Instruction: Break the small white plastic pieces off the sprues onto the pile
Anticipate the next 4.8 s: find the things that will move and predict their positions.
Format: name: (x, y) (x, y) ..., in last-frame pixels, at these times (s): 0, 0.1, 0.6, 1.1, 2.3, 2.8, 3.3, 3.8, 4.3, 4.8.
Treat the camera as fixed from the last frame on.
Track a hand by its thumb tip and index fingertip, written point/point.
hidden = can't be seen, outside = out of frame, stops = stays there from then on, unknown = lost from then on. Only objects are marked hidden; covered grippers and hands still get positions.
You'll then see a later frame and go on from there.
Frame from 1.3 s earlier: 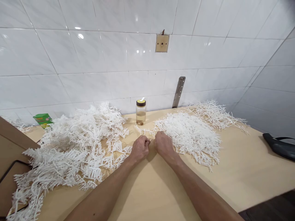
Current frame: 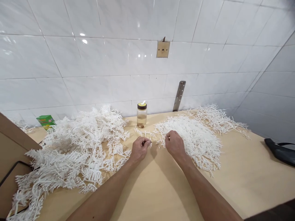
right hand: (168, 136)/(165, 137) (167, 136)/(164, 136) (152, 140)/(151, 140) (154, 140)/(153, 142) (155, 143)/(155, 144) (151, 140)/(153, 142) (151, 140)/(151, 142) (152, 142)/(151, 144) (155, 143)/(155, 145) (169, 138)/(165, 136)

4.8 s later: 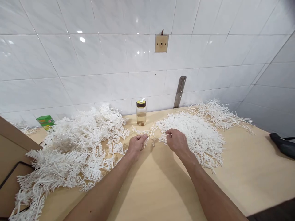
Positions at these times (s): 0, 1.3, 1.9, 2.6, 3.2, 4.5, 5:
left hand: (149, 134)/(145, 140) (150, 137)/(148, 143) (148, 140)/(148, 143) (149, 135)/(147, 141) (150, 138)/(147, 142) (150, 136)/(148, 142) (145, 132)/(145, 139)
right hand: (170, 136)/(165, 134) (151, 141)/(151, 144) (152, 141)/(152, 146) (154, 137)/(152, 138) (151, 140)/(152, 144) (152, 140)/(151, 144) (166, 135)/(165, 136)

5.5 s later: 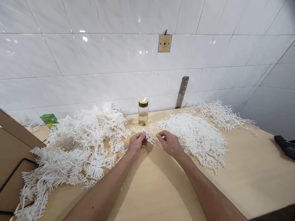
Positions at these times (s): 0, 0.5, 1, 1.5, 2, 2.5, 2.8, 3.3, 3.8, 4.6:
white plastic sprue: (147, 135) (149, 134) (154, 136) (159, 127) (154, 144) hidden hidden hidden hidden hidden
white plastic sprue with small pieces: hidden hidden hidden hidden hidden hidden hidden (121, 169) (129, 151) (150, 158)
left hand: (146, 132)/(148, 137) (153, 140)/(153, 144) (160, 150)/(163, 153) (149, 142)/(155, 140) unknown
right hand: (158, 136)/(159, 138) (157, 141)/(155, 142) (155, 137)/(154, 141) (163, 129)/(162, 133) (154, 144)/(156, 150) (200, 120)/(201, 121) (169, 131)/(168, 129) (151, 144)/(151, 144) (145, 143)/(146, 139) (160, 129)/(160, 134)

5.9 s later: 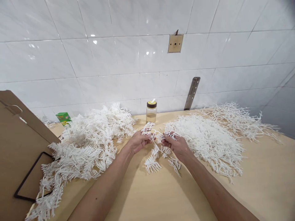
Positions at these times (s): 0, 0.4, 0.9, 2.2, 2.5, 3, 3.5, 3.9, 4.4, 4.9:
white plastic sprue with small pieces: (157, 148) (149, 144) (147, 143) (154, 138) (155, 136) (152, 133) stops
left hand: (152, 135)/(151, 131) (140, 132)/(138, 127) (153, 149)/(153, 149) (161, 142)/(155, 143) (161, 141)/(155, 142) (158, 135)/(157, 136) (158, 135)/(155, 139) (158, 136)/(154, 141) stops
right hand: (164, 135)/(166, 137) (160, 139)/(162, 138) (159, 143)/(160, 142) (162, 138)/(161, 138) (162, 137)/(163, 132) (161, 135)/(161, 142) (161, 137)/(160, 138) (161, 137)/(160, 140) (164, 138)/(162, 139) (163, 138)/(160, 140)

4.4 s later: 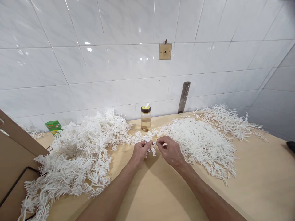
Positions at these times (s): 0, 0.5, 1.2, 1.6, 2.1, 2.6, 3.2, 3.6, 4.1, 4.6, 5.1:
left hand: (154, 140)/(150, 148) (154, 141)/(149, 148) (154, 142)/(149, 148) (153, 143)/(146, 150) (155, 141)/(152, 148) (154, 141)/(149, 148) (156, 142)/(153, 148) (152, 140)/(154, 142) (153, 140)/(155, 141) (153, 140)/(153, 145) (152, 144)/(150, 152)
right hand: (159, 143)/(157, 145) (158, 144)/(155, 145) (158, 143)/(155, 144) (160, 143)/(158, 146) (164, 139)/(161, 140) (156, 143)/(157, 146) (172, 140)/(171, 141) (157, 141)/(156, 143) (153, 143)/(153, 145) (153, 143)/(154, 147) (154, 144)/(155, 149)

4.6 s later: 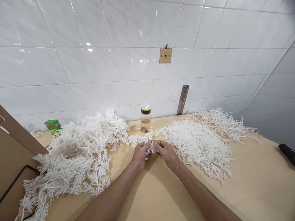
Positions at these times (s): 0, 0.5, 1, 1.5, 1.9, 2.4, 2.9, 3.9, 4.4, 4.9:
white plastic sprue with small pieces: (147, 142) (147, 141) (145, 139) (148, 142) (149, 142) (151, 147) (150, 147) (148, 145) stops
left hand: (153, 141)/(152, 146) (152, 144)/(149, 152) (149, 141)/(143, 150) (156, 145)/(153, 144) (159, 150)/(155, 144) (155, 145)/(153, 145) (155, 149)/(152, 146) (155, 144)/(152, 147) (156, 146)/(153, 144) (155, 145)/(152, 147)
right hand: (153, 143)/(153, 148) (154, 144)/(154, 150) (161, 146)/(161, 150) (163, 140)/(161, 144) (158, 144)/(159, 149) (159, 144)/(159, 147) (159, 143)/(159, 146) (157, 143)/(157, 146) (156, 143)/(156, 146) (154, 145)/(154, 149)

